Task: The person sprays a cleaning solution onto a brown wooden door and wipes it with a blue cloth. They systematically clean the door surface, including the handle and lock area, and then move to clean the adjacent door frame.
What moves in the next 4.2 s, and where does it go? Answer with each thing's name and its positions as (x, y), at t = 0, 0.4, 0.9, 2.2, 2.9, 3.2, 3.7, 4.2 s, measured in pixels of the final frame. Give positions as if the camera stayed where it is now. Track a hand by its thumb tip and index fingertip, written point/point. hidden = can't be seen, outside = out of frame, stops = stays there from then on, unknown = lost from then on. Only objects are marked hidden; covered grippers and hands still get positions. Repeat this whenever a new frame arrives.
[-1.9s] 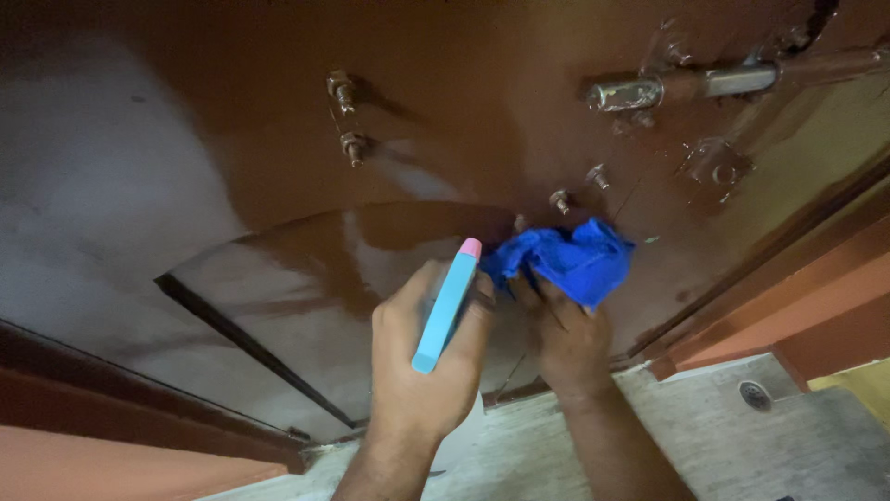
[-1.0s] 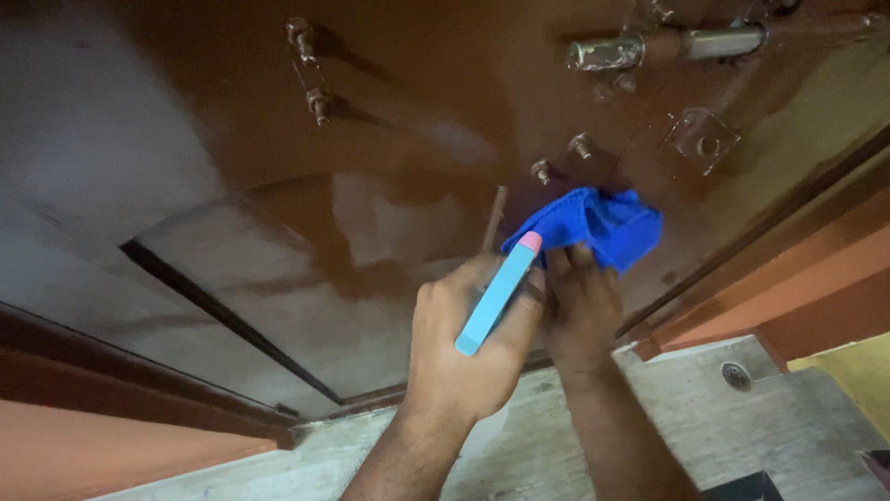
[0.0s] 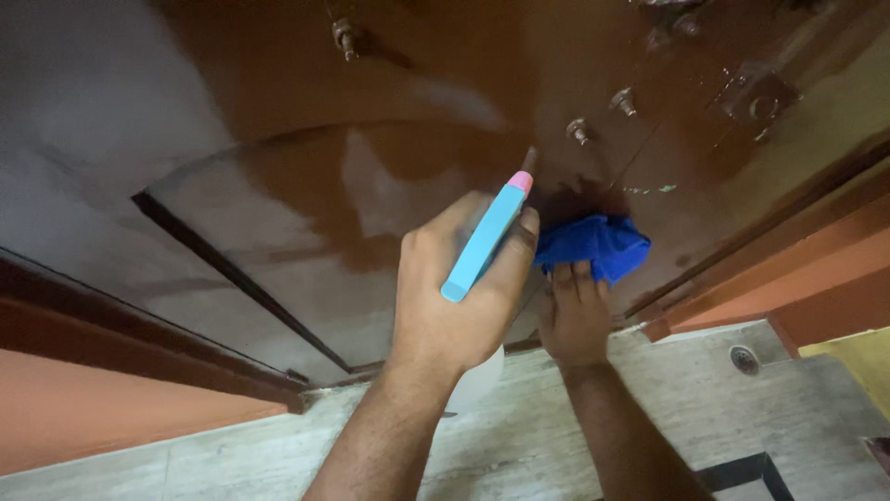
white spray bottle with blue trigger head and pink nozzle: (474, 259) (465, 248) (366, 221) (419, 245) (428, 229) (452, 231) (425, 233) (447, 245)
blue cloth: (595, 245) (610, 221) (636, 167) (601, 158) (566, 236) (598, 202) (571, 192) (578, 250)
left hand: (526, 221)/(515, 233) (518, 208)/(514, 203) (436, 162)/(441, 174) (463, 205)/(456, 210) (464, 203)/(468, 186) (489, 201)/(482, 182) (459, 204)/(464, 187) (481, 225)/(486, 218)
right hand: (547, 292)/(561, 258) (558, 268)/(566, 240) (579, 210)/(583, 165) (515, 200)/(529, 163) (499, 274)/(502, 243) (494, 247)/(511, 217) (489, 221)/(506, 190) (501, 281)/(506, 252)

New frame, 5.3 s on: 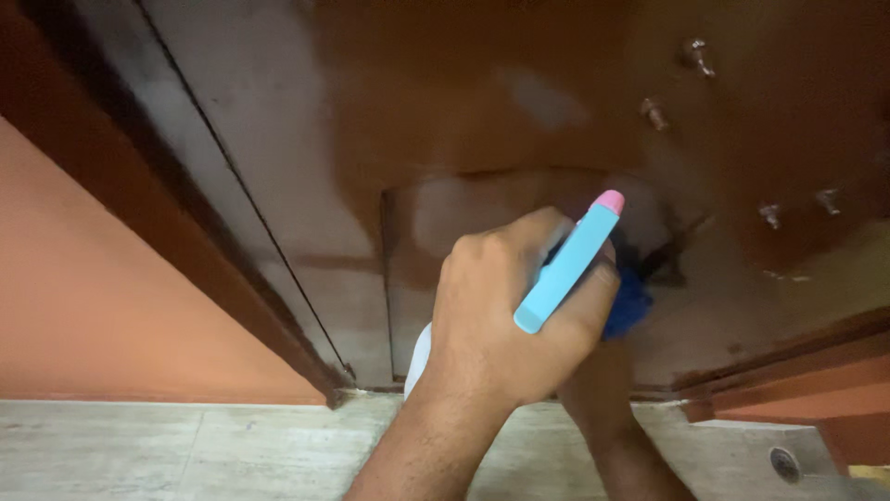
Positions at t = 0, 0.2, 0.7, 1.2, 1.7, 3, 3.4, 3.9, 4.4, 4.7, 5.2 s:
white spray bottle with blue trigger head and pink nozzle: (555, 281) (528, 268) (501, 264) (539, 268) (590, 283) (820, 330) (797, 323) (737, 302) (746, 293) (741, 301) (716, 306)
blue cloth: (627, 299) (639, 282) (640, 224) (605, 295) (691, 280) outside outside outside outside outside outside
left hand: (596, 266)/(590, 265) (569, 250)/(572, 246) (550, 235)/(546, 231) (599, 231)/(587, 239) (662, 252)/(646, 246) outside outside/(879, 294) (851, 256)/(804, 283) outside/(844, 239) (855, 265)/(826, 266) (810, 275)/(785, 291)
right hand: (532, 329)/(545, 298) (546, 319)/(559, 292) (549, 250)/(554, 222) (501, 297)/(505, 264) (621, 323)/(631, 304) outside outside outside outside outside outside

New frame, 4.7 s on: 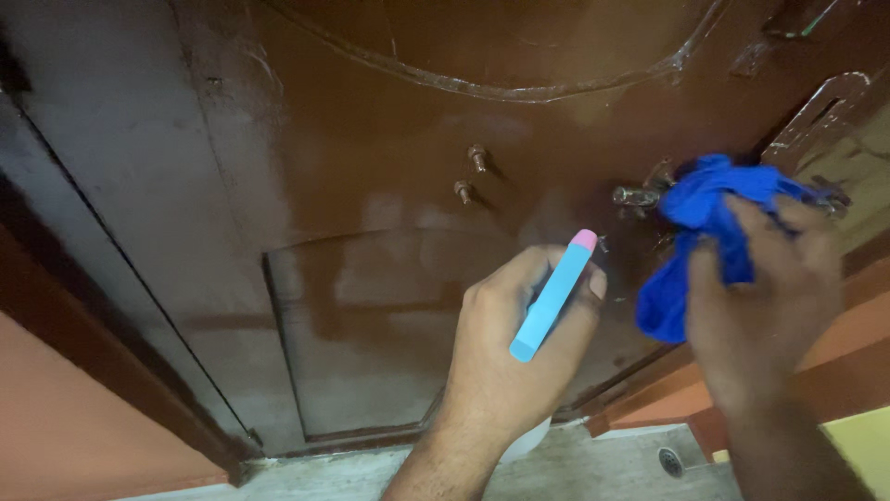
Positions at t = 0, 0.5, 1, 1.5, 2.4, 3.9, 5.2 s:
white spray bottle with blue trigger head and pink nozzle: (542, 316) (530, 321) (527, 311) (542, 322) (569, 327) (574, 331) (551, 320)
blue cloth: (709, 216) (678, 224) (632, 208) (734, 220) (750, 226) (663, 261) (641, 257)
left hand: (595, 285)/(589, 287) (578, 293)/(571, 306) (573, 275)/(572, 273) (592, 286)/(582, 300) (617, 302)/(614, 302) (614, 313)/(608, 313) (594, 299)/(588, 297)
right hand: (715, 247)/(733, 215) (668, 242)/(703, 201) (603, 257)/(604, 213) (749, 243)/(766, 211) (757, 247)/(772, 207) (658, 280)/(674, 249) (594, 278)/(632, 250)

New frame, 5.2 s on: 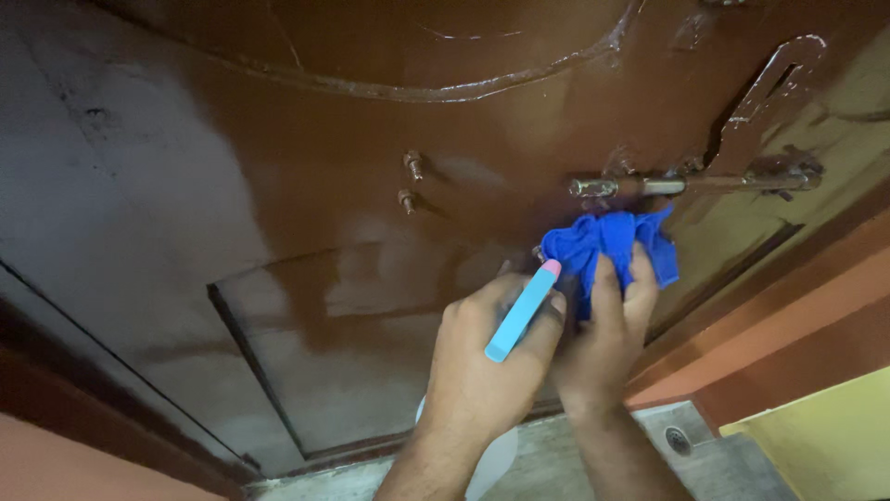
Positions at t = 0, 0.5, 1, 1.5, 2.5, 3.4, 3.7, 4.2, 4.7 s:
white spray bottle with blue trigger head and pink nozzle: (515, 327) (508, 331) (481, 320) (466, 315) (450, 316) (458, 322) (440, 323) (383, 324) (322, 332)
blue cloth: (608, 249) (571, 322) (580, 238) (559, 273) (571, 245) (553, 289) (579, 238) (535, 225) (494, 235)
left hand: (555, 301)/(551, 298) (546, 308)/(540, 304) (522, 290)/(515, 298) (507, 285)/(498, 299) (490, 291)/(488, 291) (503, 291)/(496, 293) (483, 292)/(479, 299) (425, 282)/(427, 277) (363, 284)/(370, 272)
right hand: (563, 275)/(598, 243) (562, 337)/(580, 315) (561, 267)/(583, 243) (552, 295)/(565, 270) (545, 281)/(554, 263) (573, 265)/(587, 248) (575, 260)/(618, 228) (513, 253)/(548, 227) (487, 259)/(511, 231)

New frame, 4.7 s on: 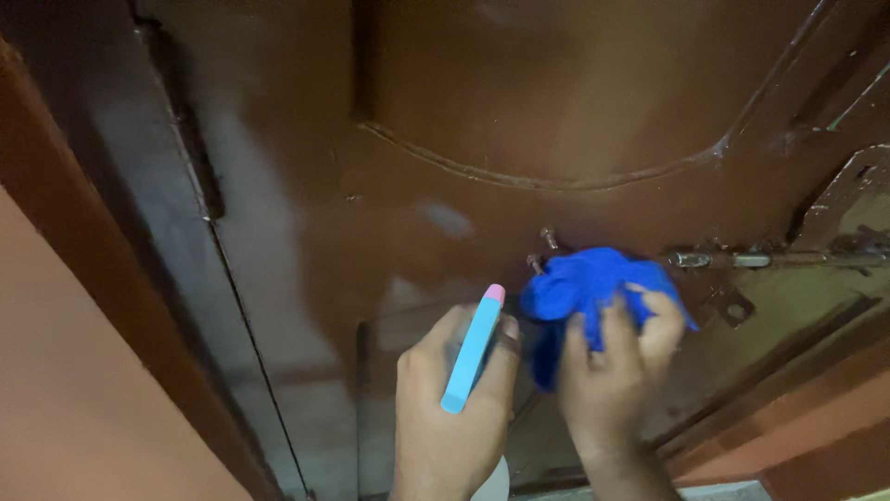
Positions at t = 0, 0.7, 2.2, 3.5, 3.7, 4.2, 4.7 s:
white spray bottle with blue trigger head and pink nozzle: (467, 366) (473, 388) (341, 440) (261, 426) (166, 416) (70, 363) outside
blue cloth: (592, 292) (593, 281) (502, 225) (468, 187) (454, 143) outside (221, 140)
left hand: (507, 328)/(504, 318) (513, 349)/(509, 342) (424, 405)/(438, 387) (339, 412)/(359, 363) (276, 361)/(300, 333) (122, 301)/(140, 315) (37, 340)/(87, 324)
right hand: (585, 313)/(610, 289) (583, 300)/(623, 269) (494, 277)/(464, 256) (490, 252)/(449, 200) (461, 204)/(421, 145) outside (215, 224)/(198, 189)

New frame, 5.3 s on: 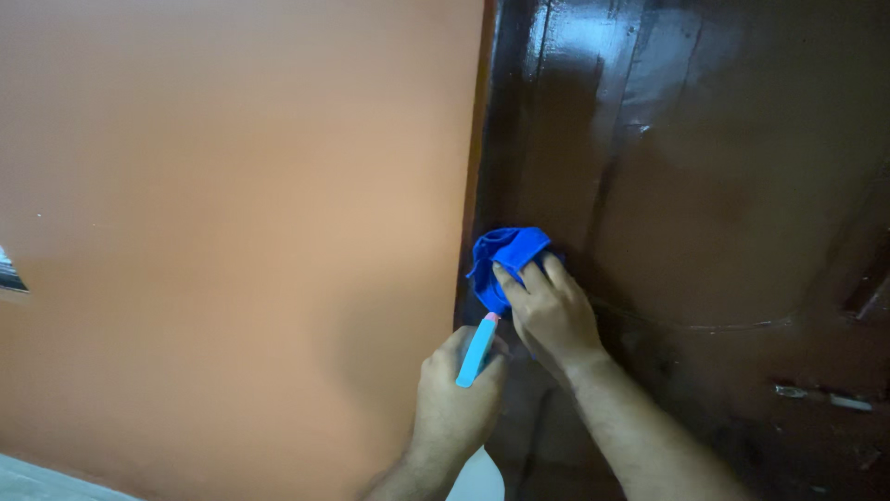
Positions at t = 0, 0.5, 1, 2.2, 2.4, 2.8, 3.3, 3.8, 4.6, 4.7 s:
white spray bottle with blue trigger head and pink nozzle: (471, 365) (475, 368) (480, 368) (558, 397) (587, 409) (691, 404) outside outside outside outside
blue cloth: (503, 260) (506, 305) (508, 266) (608, 343) (650, 365) (779, 374) outside outside outside outside
left hand: (498, 351)/(500, 351) (502, 349)/(501, 352) (510, 348)/(507, 344) (604, 378)/(592, 385) (641, 395)/(633, 395) (748, 400)/(735, 381) outside outside outside outside
right hand: (516, 294)/(499, 265) (510, 346)/(499, 327) (510, 299)/(501, 270) (598, 357)/(609, 322) (653, 370)/(667, 326) (797, 364)/(821, 327) outside outside outside outside

